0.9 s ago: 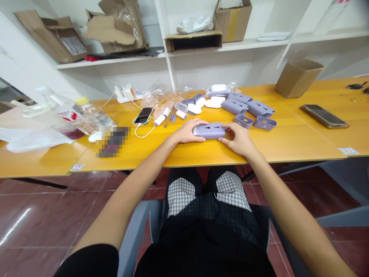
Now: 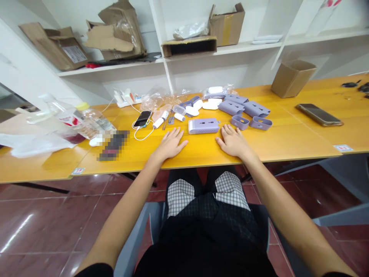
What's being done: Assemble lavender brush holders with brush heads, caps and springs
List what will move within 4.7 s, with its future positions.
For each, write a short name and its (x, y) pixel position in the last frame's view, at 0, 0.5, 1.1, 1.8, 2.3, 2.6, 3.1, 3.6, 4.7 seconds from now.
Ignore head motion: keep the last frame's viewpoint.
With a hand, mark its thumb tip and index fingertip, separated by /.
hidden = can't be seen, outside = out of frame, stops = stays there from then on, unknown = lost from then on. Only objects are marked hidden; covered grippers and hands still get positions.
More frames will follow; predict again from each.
lavender brush holder with clear end cap: (204, 126) (204, 126) (204, 126) (204, 126) (198, 127) (197, 128) (197, 130) (196, 130) (194, 131)
white oval brush head: (210, 106) (210, 106) (210, 106) (210, 106) (210, 106) (210, 106) (206, 111) (204, 112) (199, 116)
left hand: (187, 142)/(184, 131) (186, 143)/(184, 134) (186, 143)/(184, 134) (186, 143)/(184, 134) (185, 133)/(186, 119) (187, 129)/(189, 119) (190, 138)/(192, 124) (189, 135)/(191, 123) (187, 132)/(189, 125)
right hand: (216, 138)/(219, 128) (214, 141)/(218, 130) (214, 141)/(218, 130) (217, 140)/(219, 125) (217, 128)/(210, 122) (211, 114)/(209, 105) (207, 115)/(207, 113) (204, 117)/(204, 110) (200, 121)/(200, 118)

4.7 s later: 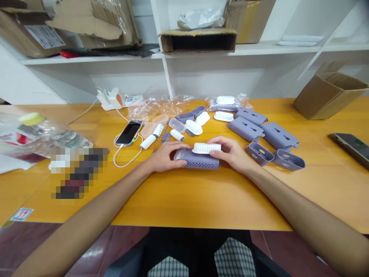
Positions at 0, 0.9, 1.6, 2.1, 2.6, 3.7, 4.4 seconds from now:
left hand: (188, 164)/(192, 151) (191, 172)/(195, 152) stops

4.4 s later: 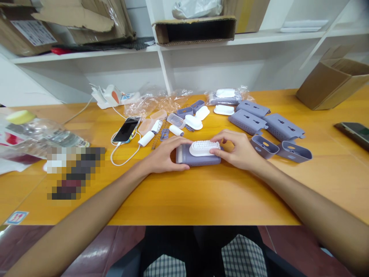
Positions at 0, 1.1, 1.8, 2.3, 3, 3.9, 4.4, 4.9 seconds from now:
left hand: (190, 168)/(193, 145) (192, 169)/(195, 146) (193, 171)/(198, 147) (193, 171)/(199, 146) (195, 173)/(199, 147) (191, 168)/(194, 144) (190, 168)/(194, 145) (190, 160)/(190, 142)
right hand: (210, 150)/(211, 145) (210, 155)/(207, 144) (207, 157)/(204, 143) (207, 157)/(204, 145) (207, 159)/(202, 148) (215, 150)/(214, 147) (212, 151)/(211, 148) (213, 148)/(211, 139)

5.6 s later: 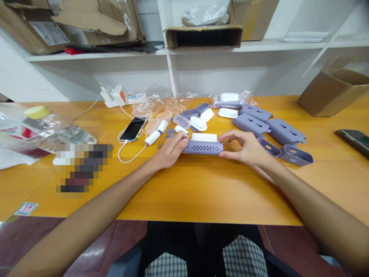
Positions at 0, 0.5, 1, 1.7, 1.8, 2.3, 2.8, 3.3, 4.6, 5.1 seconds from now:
white oval brush head: (204, 138) (203, 137) (213, 138) stops
long metal coil spring: (161, 141) (161, 141) (161, 141) (161, 141) (161, 141) (161, 141) (165, 145) (236, 175) (245, 158) (239, 147)
small lavender plastic plate: (170, 134) (170, 134) (170, 134) (170, 134) (170, 134) (170, 134) (170, 134) (170, 134) (213, 177) (216, 167)
left hand: (187, 139)/(187, 144) (190, 146)/(188, 141) (185, 146)/(190, 136) (184, 162)/(184, 147) (184, 162)/(184, 147) (177, 155)/(177, 147) (167, 150)/(172, 149) (237, 202)/(253, 209) (204, 184)/(212, 180) (213, 172)/(210, 164)
right hand: (218, 154)/(219, 141) (218, 151)/(215, 140) (230, 152)/(225, 135) (230, 162)/(229, 144) (230, 162)/(229, 144) (230, 161)/(228, 145) (233, 161)/(229, 147) (231, 170)/(222, 160) (226, 167)/(224, 161) (222, 164)/(218, 156)

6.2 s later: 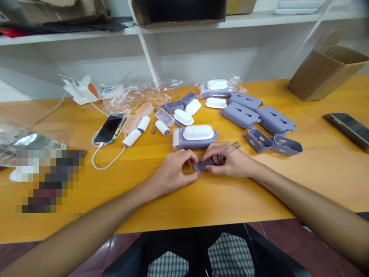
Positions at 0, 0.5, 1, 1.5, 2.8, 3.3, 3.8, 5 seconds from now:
long metal coil spring: (221, 155) (226, 160) (221, 161) (217, 155) (212, 164) (209, 156) (215, 156) (220, 156)

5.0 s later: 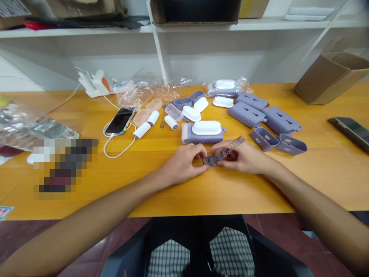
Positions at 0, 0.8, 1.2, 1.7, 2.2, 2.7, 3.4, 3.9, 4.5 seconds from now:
long metal coil spring: (228, 150) (237, 155) (240, 157) (236, 153) (233, 152) (231, 153) (229, 150) (229, 145) (226, 144)
left hand: (207, 166)/(205, 160) (206, 166)/(205, 161) (207, 166)/(209, 164) (207, 166)/(209, 167) (207, 166)/(207, 168) (207, 166)/(207, 167) (207, 164)/(206, 166) (210, 164)/(213, 159) (209, 163)/(212, 158)

